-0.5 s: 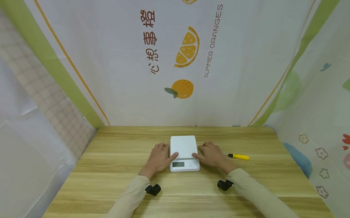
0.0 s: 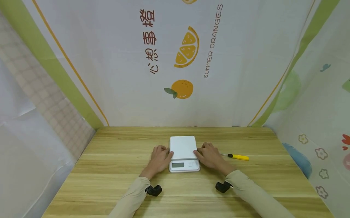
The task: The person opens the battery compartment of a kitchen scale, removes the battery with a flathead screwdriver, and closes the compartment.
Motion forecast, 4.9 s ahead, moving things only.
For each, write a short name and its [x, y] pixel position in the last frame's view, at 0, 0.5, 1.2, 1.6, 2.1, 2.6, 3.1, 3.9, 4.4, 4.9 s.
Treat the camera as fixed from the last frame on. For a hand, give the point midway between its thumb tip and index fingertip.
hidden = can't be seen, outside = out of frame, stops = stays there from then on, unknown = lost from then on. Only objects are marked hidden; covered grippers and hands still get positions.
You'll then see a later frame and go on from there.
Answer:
white kitchen scale: [184, 154] [184, 154] [183, 153] [183, 153] [184, 150] [184, 145] [186, 145] [185, 153] [185, 157] [185, 158]

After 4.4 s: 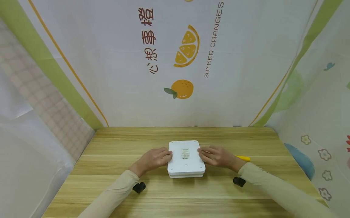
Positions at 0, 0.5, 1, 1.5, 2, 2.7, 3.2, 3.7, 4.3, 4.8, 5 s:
white battery cover: [177, 154] [176, 155] [178, 157] [177, 156] [177, 158] [177, 160] [177, 160] [177, 159] [177, 160] [176, 161] [178, 163]
left hand: [169, 157] [168, 157] [169, 157] [169, 157] [167, 157] [166, 158] [167, 141] [170, 143] [172, 146] [166, 149] [163, 153]
right hand: [198, 156] [198, 157] [198, 157] [197, 158] [197, 158] [198, 160] [202, 161] [198, 176] [197, 179] [200, 171] [203, 164]

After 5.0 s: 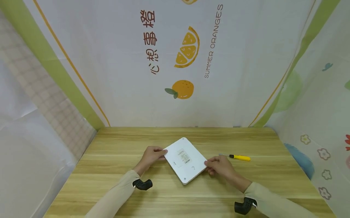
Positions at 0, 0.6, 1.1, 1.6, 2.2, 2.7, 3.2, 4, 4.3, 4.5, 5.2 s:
white battery cover: [178, 162] [181, 161] [184, 161] [184, 161] [183, 161] [183, 161] [182, 161] [182, 160] [183, 157] [188, 152] [226, 139]
left hand: [164, 152] [163, 162] [165, 167] [165, 167] [165, 164] stops
right hand: [203, 164] [201, 147] [198, 141] [197, 143] [186, 149] [182, 160] [181, 163] [182, 162] [184, 159] [189, 152] [226, 137]

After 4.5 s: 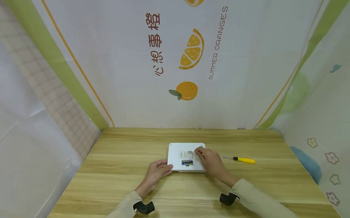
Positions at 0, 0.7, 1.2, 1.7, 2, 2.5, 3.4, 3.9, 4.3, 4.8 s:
white battery cover: [191, 153] [230, 140] [235, 146] stops
yellow-handled flathead screwdriver: [240, 159] [240, 159] [240, 159] [240, 159] [240, 159] [241, 158] [234, 153] [213, 148] [203, 150] [199, 151]
right hand: [193, 153] [231, 139] [236, 144] [238, 145] [238, 149] [241, 163] [232, 150] [212, 144] [201, 146] [198, 149]

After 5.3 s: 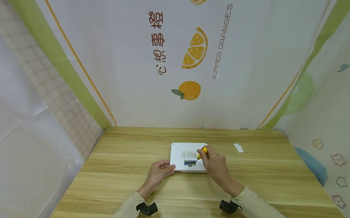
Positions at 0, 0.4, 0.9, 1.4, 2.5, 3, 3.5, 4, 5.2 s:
yellow-handled flathead screwdriver: [201, 154] [207, 154] [212, 157] [212, 159] [209, 158] [205, 157] [206, 157] [211, 158] [212, 161]
right hand: [198, 153] [207, 149] [216, 153] [217, 155] [211, 153] [205, 153] [205, 153] [212, 154] [217, 158]

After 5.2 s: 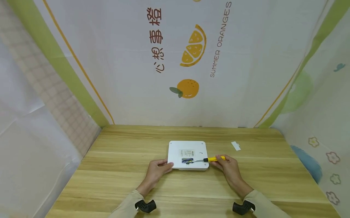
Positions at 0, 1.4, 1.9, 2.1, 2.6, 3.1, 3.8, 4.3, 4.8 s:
yellow-handled flathead screwdriver: [210, 159] [244, 157] [243, 159] stops
right hand: [214, 156] [247, 157] [246, 163] [246, 163] [241, 152] [205, 151] [189, 160] stops

